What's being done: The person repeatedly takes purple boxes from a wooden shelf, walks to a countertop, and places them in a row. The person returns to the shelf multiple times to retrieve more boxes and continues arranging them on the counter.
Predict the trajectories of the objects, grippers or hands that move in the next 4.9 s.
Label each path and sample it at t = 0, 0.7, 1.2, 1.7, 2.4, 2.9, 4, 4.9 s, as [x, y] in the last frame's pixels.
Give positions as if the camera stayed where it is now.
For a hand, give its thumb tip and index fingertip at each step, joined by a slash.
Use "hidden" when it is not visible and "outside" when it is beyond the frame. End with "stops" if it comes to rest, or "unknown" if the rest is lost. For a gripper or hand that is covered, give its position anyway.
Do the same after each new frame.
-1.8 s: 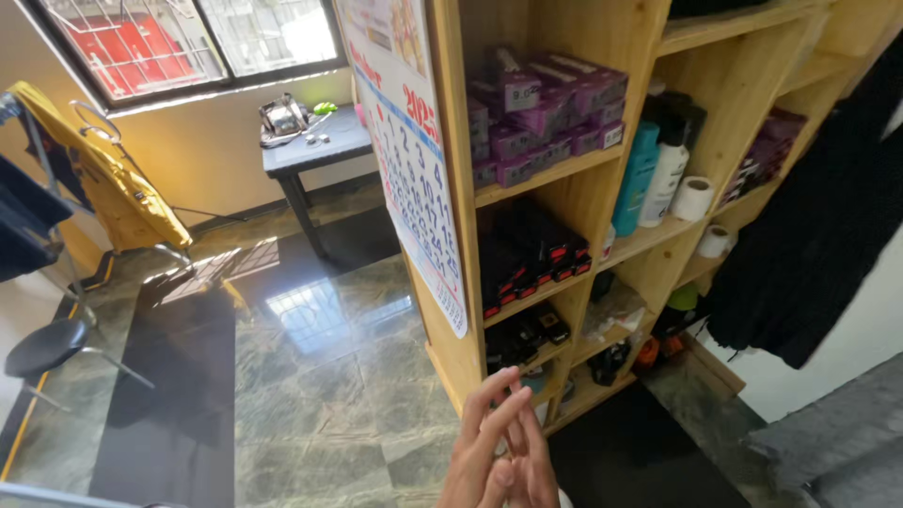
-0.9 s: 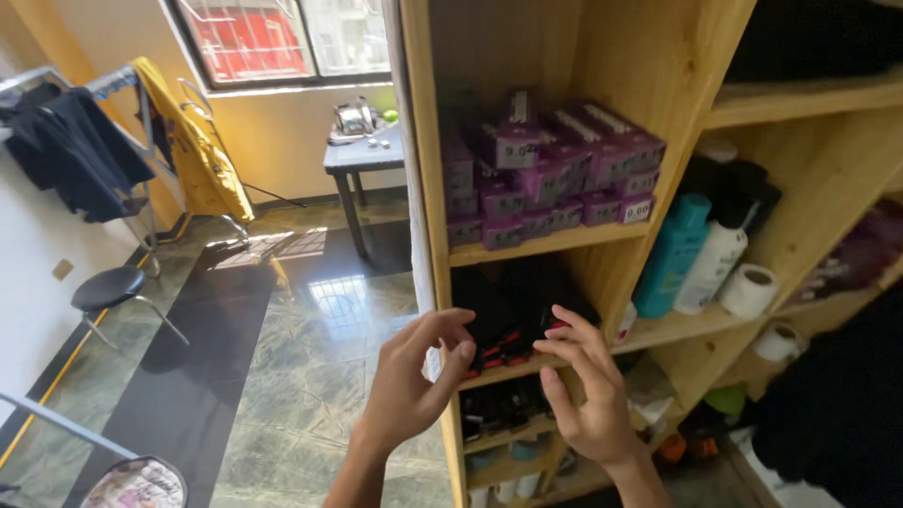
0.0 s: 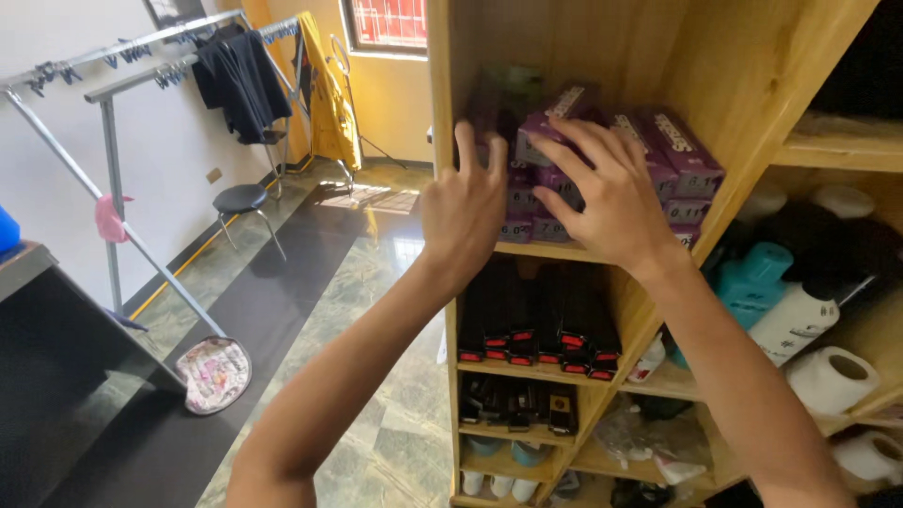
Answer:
purple Sensibles box pair (6.1): [480, 170] [480, 170] [480, 170] [480, 179] [481, 191] [407, 199] [462, 203] [374, 259]
purple Sensibles box (6.1, marked 14): [483, 116] [478, 142] [484, 131] [517, 153] [520, 162] [523, 171] [506, 193] [469, 277]
purple Sensibles box (9.0): [556, 121] [566, 110] [573, 128] stops
left hand: [495, 174]/[486, 137] [448, 175]/[473, 151] [460, 151]/[480, 122] [496, 172]/[487, 133] [437, 214]/[471, 191] [390, 228]/[371, 172] [475, 262]/[445, 209] [394, 318]/[333, 260]
right hand: [536, 189]/[534, 133] [541, 193]/[554, 129] [507, 218]/[525, 173] [531, 170]/[523, 135] [565, 192]/[541, 158] [562, 208]/[541, 162] [495, 252]/[505, 213] [464, 328]/[468, 309]

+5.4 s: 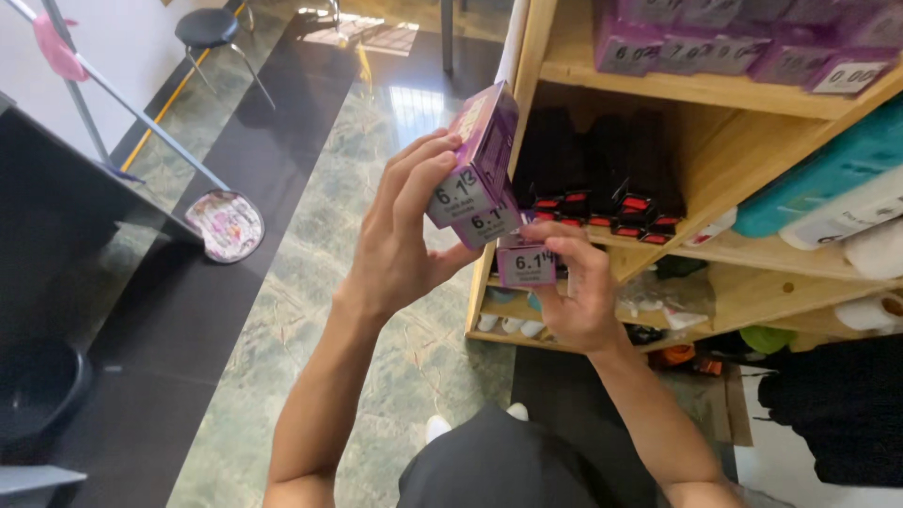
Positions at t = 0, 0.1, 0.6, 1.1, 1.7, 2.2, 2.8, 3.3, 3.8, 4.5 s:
purple Sensibles box pair (6.1): [476, 169] [470, 182] [449, 245] [418, 276] [393, 271] [472, 261] [524, 263] [514, 260] [500, 258] [333, 285]
purple Sensibles box (6.1, marked 14): [526, 257] [523, 258] [504, 285] [477, 288] [455, 308] [487, 328] [524, 326] [530, 329] [510, 336] hidden
left hand: [493, 233]/[455, 160] [492, 242]/[449, 173] [468, 288]/[420, 216] [438, 315]/[388, 255] [417, 311]/[350, 253] [460, 390]/[421, 230] [545, 383]/[475, 232] [558, 346]/[448, 252] [516, 400]/[514, 298] [241, 307]/[223, 261]
right hand: [528, 275]/[551, 247] [522, 275]/[551, 249] [502, 301]/[527, 273] [478, 311]/[500, 274] [452, 322]/[472, 285] [470, 352]/[516, 311] [526, 359]/[548, 311] [578, 320]/[544, 352] [511, 266]/[482, 274] [358, 291]/[326, 290]

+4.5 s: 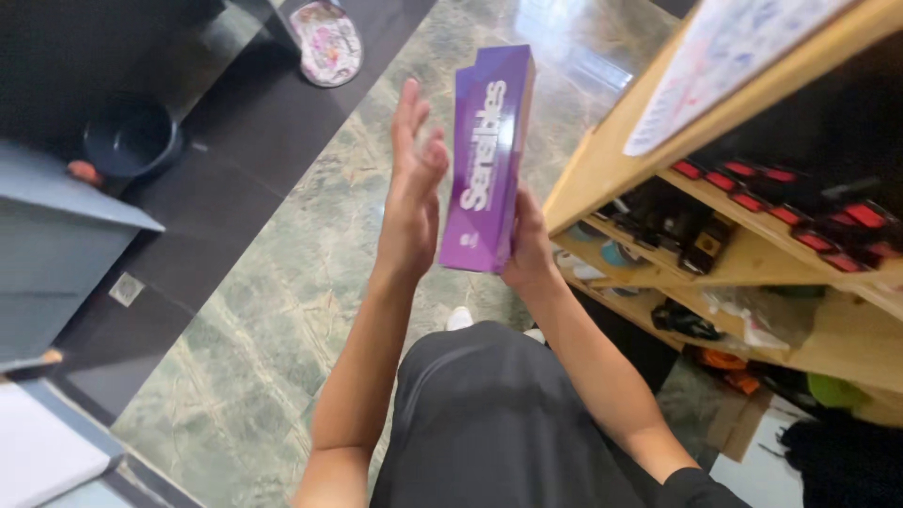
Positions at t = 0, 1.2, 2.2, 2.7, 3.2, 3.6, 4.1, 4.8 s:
purple Sensibles box pair (6.1): [487, 158] outside outside outside outside outside hidden hidden
left hand: [443, 154]/[407, 85] outside outside outside outside outside [8, 4]/outside [449, 174]/[483, 183]
right hand: [519, 178]/[475, 161] outside outside outside outside outside [21, 88]/[73, 70] [451, 285]/[512, 284]

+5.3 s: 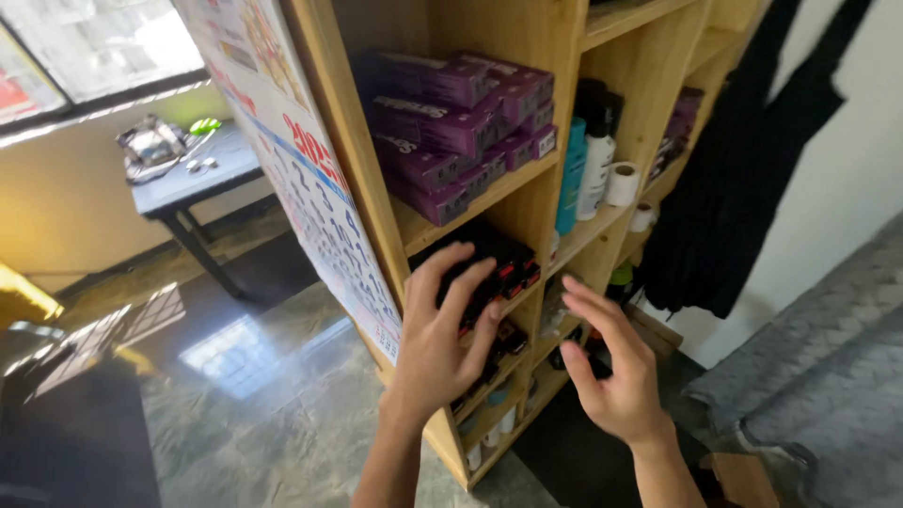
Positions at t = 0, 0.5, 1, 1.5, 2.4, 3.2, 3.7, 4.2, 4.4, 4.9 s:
purple Sensibles box (6.1, marked 12): [505, 87] [505, 87] [505, 87] [505, 87] [519, 66] [535, 178] [545, 246] [556, 253] [558, 263] [564, 261]
purple Sensibles box (6.1, scribbled): [528, 80] [528, 80] [528, 80] [528, 80] [528, 80] [528, 80] [528, 80] [528, 80] [528, 80] [544, 91]
left hand: [496, 302]/[496, 265] [517, 189]/[510, 136] [454, 211]/[426, 150] [481, 185]/[456, 120] [514, 92]/[523, 43] [605, 220]/[624, 199] [592, 280]/[578, 221] [565, 263]/[589, 217] [548, 151]/[565, 111] [522, 129]/[544, 102]
right hand: [568, 338]/[566, 295] [532, 176]/[519, 140] [498, 208]/[486, 169] [518, 198]/[505, 171] [537, 183]/[524, 141] [585, 136]/[533, 131] [548, 208]/[512, 219] [565, 215]/[530, 220] [559, 224]/[530, 231] [568, 223]/[533, 230]

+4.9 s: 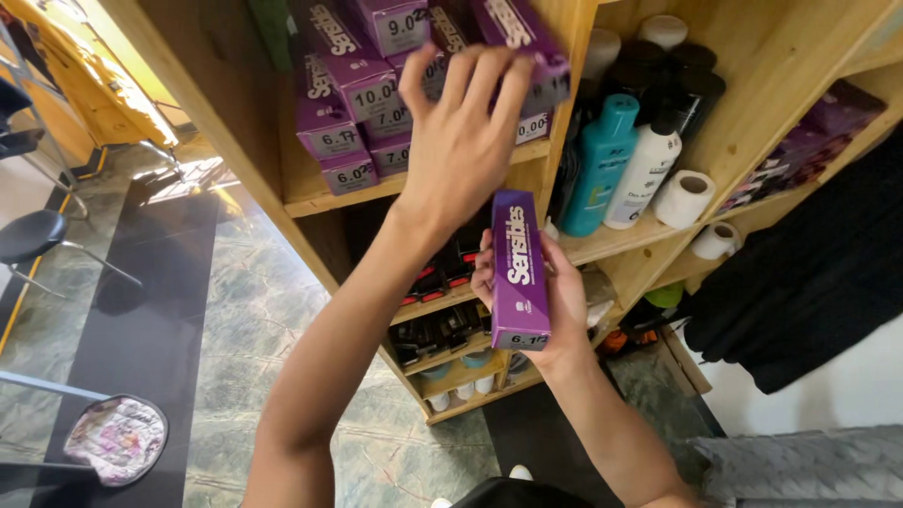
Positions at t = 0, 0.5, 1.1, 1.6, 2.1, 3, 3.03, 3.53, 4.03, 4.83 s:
purple Sensibles box (6.1, marked 12): [518, 271] [520, 303] [449, 341] [438, 378] [425, 357] [459, 296] [460, 295] [471, 291] [477, 300] [503, 298]
purple Sensibles box (6.1, scribbled): [522, 49] [417, 289] [395, 390] [463, 430] [467, 430] [493, 378] [494, 378] [505, 372] [512, 381] [536, 385]
left hand: [483, 95]/[518, 65] [427, 354]/[401, 257] [376, 399]/[396, 339] [469, 442]/[444, 398] [467, 423]/[475, 400] [406, 110]/[381, 47] [404, 111]/[381, 50] [355, 131]/[372, 26] unknown
right hand: [537, 229]/[494, 222] [513, 251]/[493, 246] [449, 304]/[408, 314] [434, 336]/[412, 361] [453, 310]/[434, 346] [471, 285]/[422, 281] [472, 284]/[424, 281] [483, 276]/[437, 277] [488, 289]/[446, 279] [518, 287]/[465, 275]

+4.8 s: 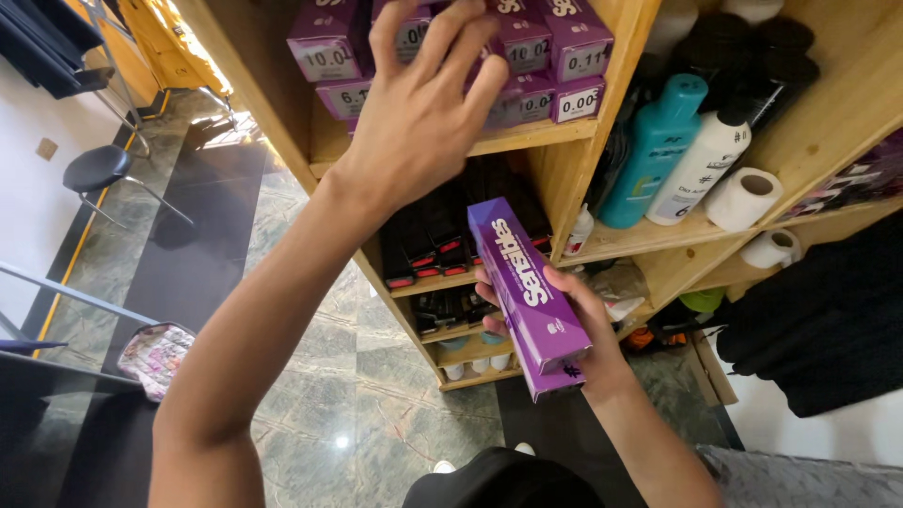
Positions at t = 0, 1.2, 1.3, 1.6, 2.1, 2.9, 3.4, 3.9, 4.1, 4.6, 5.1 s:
purple Sensibles box (6.1, marked 12): [528, 282] [432, 308] [418, 321] [381, 342] [293, 418] outside outside outside outside outside outside
purple Sensibles box (6.1, scribbled): [550, 377] [429, 359] [410, 372] [368, 397] [264, 498] outside outside outside outside outside outside
purple Sensibles box (6.1): [343, 96] [390, 372] [376, 380] [336, 414] outside outside outside outside outside outside outside
left hand: [468, 85]/[481, 69] [391, 411]/[405, 386] [383, 422]/[397, 397] [353, 485]/[358, 429] outside/[238, 504] outside outside outside outside outside outside
right hand: [545, 273]/[491, 254] [437, 291]/[417, 304] [420, 302]/[398, 319] [381, 327]/[365, 348] [294, 408]/[290, 427] outside outside outside outside outside outside

